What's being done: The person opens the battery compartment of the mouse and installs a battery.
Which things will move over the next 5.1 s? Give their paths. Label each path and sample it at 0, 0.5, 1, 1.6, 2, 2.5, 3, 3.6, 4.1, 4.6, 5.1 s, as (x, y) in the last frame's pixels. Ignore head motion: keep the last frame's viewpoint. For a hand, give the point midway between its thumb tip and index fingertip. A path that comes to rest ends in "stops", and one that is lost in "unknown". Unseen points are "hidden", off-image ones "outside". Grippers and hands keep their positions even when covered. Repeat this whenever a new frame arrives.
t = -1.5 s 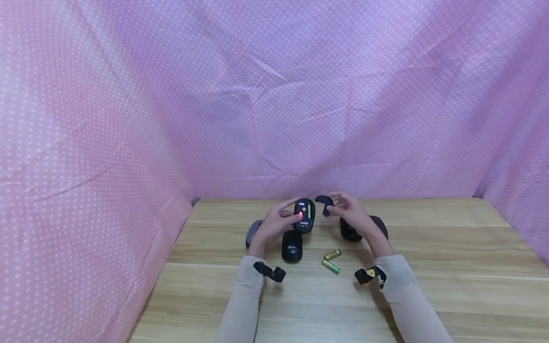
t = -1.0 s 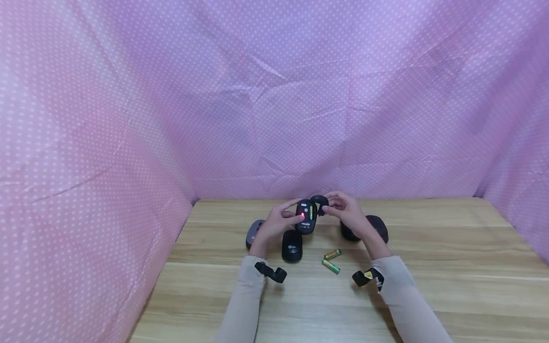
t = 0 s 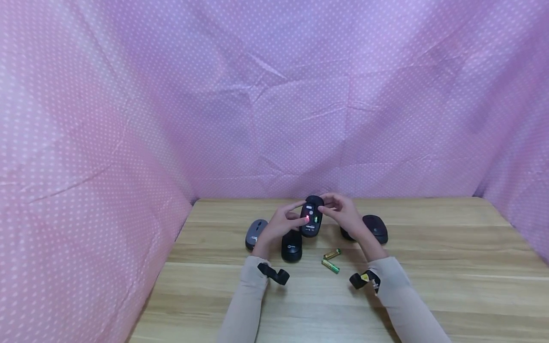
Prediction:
right hand: (318, 204) (317, 205) (315, 206) (314, 207) (314, 208) (314, 208) (314, 209) (314, 209) (317, 211) (320, 212) (321, 217)

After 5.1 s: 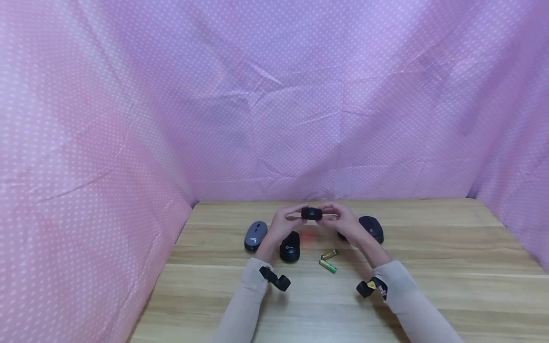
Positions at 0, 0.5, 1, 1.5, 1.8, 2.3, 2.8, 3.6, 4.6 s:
black wireless mouse: (311, 213) (310, 226) (310, 236) (312, 241) stops
left hand: (306, 214) (309, 226) (310, 238) (311, 245) (311, 247) (310, 248) (310, 248) (294, 237) (288, 247)
right hand: (317, 217) (315, 227) (312, 236) (312, 244) (313, 246) (313, 246) (314, 246) (301, 240) (291, 247)

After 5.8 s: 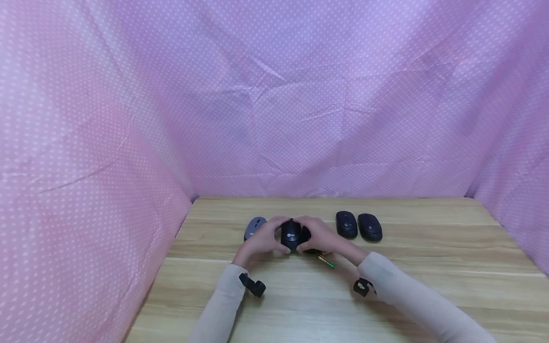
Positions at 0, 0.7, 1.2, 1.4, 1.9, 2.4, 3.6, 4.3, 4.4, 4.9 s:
black wireless mouse: (291, 234) (302, 214) (306, 203) (309, 203) (311, 206) stops
left hand: (290, 236) (299, 215) (306, 206) (308, 208) (309, 205) (310, 206) (308, 200) stops
right hand: (293, 236) (305, 215) (311, 205) (314, 201) (316, 195) (313, 196) stops

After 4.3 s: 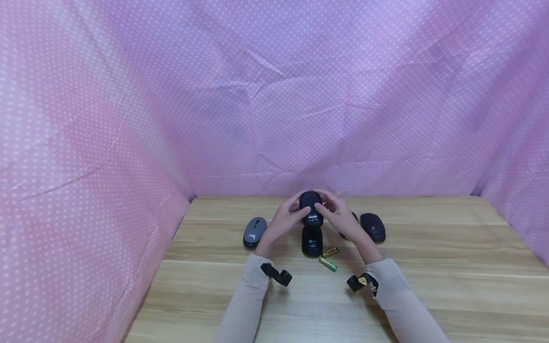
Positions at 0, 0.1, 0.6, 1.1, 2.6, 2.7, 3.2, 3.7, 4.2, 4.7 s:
black wireless mouse: (311, 209) (311, 209) (311, 209) (311, 210) (304, 211) (303, 211) (299, 209) stops
black battery cover: (311, 197) (311, 197) (312, 196) (313, 197) (324, 199) (323, 201) (320, 209) (319, 214) stops
left hand: (308, 200) (308, 200) (308, 200) (309, 202) (301, 203) (300, 202) (295, 201) stops
right hand: (313, 198) (313, 199) (314, 199) (314, 199) (327, 200) (325, 202) (322, 209) (318, 215) stops

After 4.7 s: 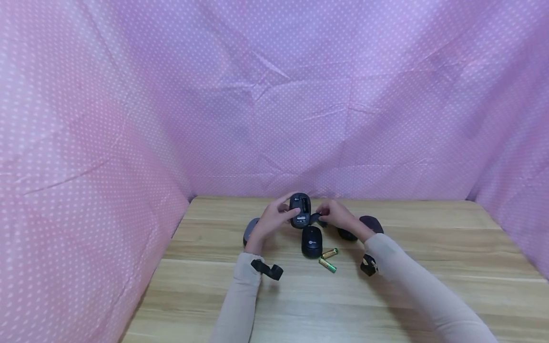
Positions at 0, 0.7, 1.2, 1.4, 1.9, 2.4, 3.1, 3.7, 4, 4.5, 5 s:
right hand: (317, 217) (318, 218) (318, 218) (317, 218) (319, 217) (323, 228) (330, 250) (327, 257) stops

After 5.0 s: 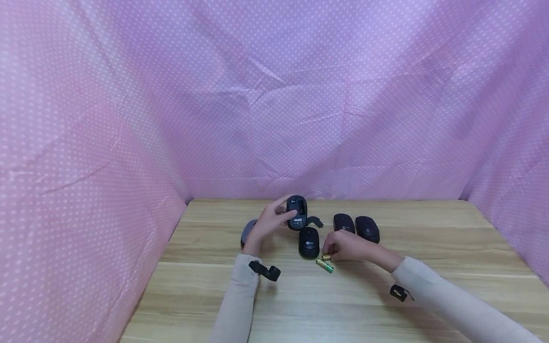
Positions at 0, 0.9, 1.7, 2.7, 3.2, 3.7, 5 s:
black wireless mouse: (297, 212) (298, 213) (300, 216) (302, 217) (303, 218) (305, 219) (308, 221)
gold and green AA battery: (328, 256) (327, 246) (319, 219) (317, 209) stops
left hand: (293, 204) (295, 205) (297, 208) (301, 209) (302, 210) (304, 211) (306, 211)
right hand: (327, 260) (327, 250) (316, 216) (317, 207) (314, 205) stops

